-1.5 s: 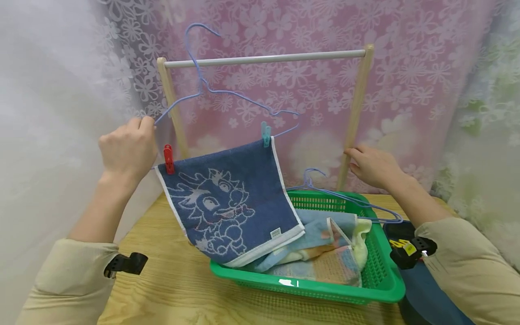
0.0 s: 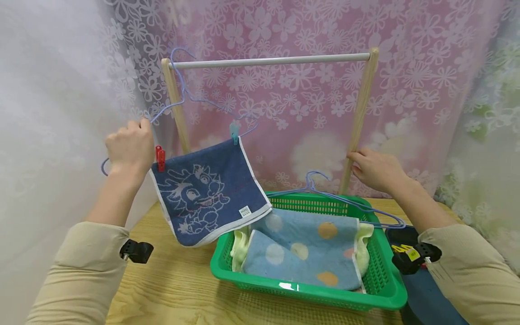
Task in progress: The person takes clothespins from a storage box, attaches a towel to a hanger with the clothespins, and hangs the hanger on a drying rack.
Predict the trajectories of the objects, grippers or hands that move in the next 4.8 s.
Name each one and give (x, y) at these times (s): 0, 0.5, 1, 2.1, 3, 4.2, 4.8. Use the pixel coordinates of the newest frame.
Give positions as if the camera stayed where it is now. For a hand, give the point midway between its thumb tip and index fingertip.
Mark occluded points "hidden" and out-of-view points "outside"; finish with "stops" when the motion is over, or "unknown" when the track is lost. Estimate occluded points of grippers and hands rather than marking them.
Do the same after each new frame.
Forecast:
blue wire hanger with pinned navy dragon towel: (205, 176) (205, 179) (203, 179) (195, 171) (185, 165) (195, 177) (198, 178)
left hand: (149, 135) (154, 140) (159, 140) (151, 122) (146, 114) (163, 147) (185, 145)

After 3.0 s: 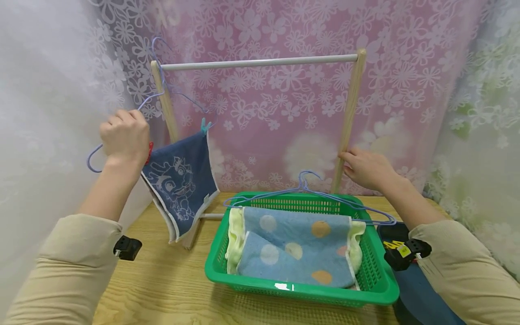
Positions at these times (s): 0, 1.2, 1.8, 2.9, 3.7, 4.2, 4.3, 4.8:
blue wire hanger with pinned navy dragon towel: (177, 168) (187, 179) (191, 181) (181, 180) stops
left hand: (136, 117) (153, 150) (176, 148) (244, 176) (265, 195) (264, 199) stops
right hand: (345, 164) (345, 164) (351, 166) (373, 198) (376, 239) (378, 258) stops

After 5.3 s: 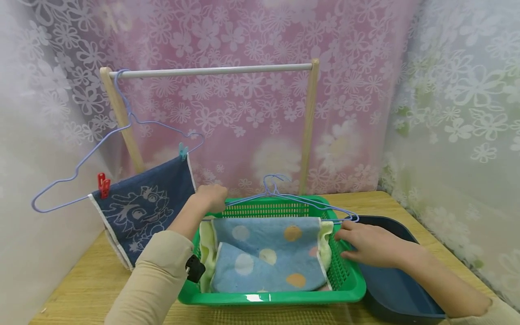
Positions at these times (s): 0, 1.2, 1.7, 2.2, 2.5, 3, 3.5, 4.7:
blue wire hanger with polka-dot towel: (268, 237) (269, 236) (269, 233) (267, 228) (266, 225) (264, 219) (265, 208) (264, 206)
left hand: (227, 206) (220, 198) (224, 190) (222, 186) (217, 186) (210, 180) (204, 173) (202, 170)
right hand: (342, 252) (343, 252) (343, 251) (343, 246) (343, 247) (343, 247) (346, 247) (370, 225)

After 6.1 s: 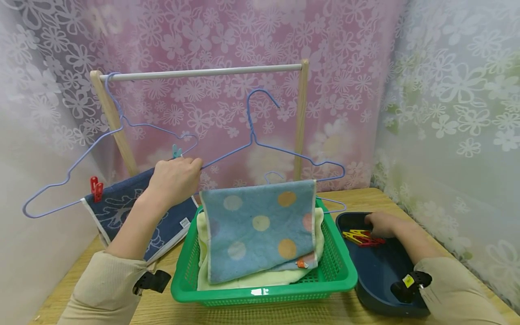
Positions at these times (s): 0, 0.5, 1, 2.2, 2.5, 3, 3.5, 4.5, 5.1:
red clothespin: (372, 237) (371, 235) (370, 234) (372, 224) (371, 220) (368, 213) (370, 199) (350, 189) (325, 188)

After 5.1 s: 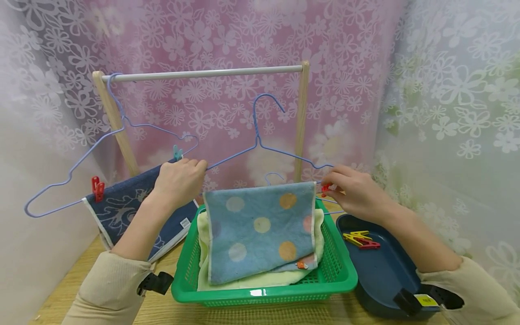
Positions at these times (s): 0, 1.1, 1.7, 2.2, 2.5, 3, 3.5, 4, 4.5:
blue wire hanger with polka-dot towel: (262, 208) (261, 209) (261, 214) (258, 216) (258, 220) (257, 222) (259, 219) (260, 217) (258, 209)
red clothespin: (325, 189) (260, 189) (226, 191) (213, 192) (213, 195) (213, 193) stops
right hand: (330, 190) (264, 188) (231, 189) (220, 188) (220, 193) (218, 197) (226, 195) (238, 201) (265, 209)

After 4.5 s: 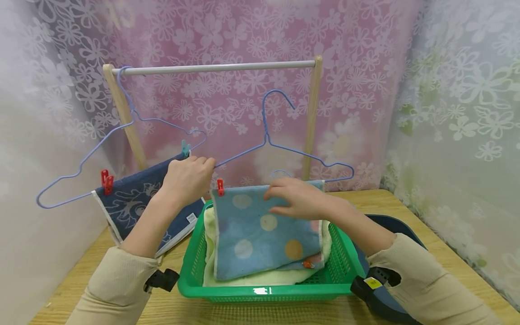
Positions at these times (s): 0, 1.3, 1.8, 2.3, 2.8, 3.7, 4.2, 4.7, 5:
right hand: (273, 207) (353, 209) (370, 215) (374, 222) (368, 233) (365, 240) stops

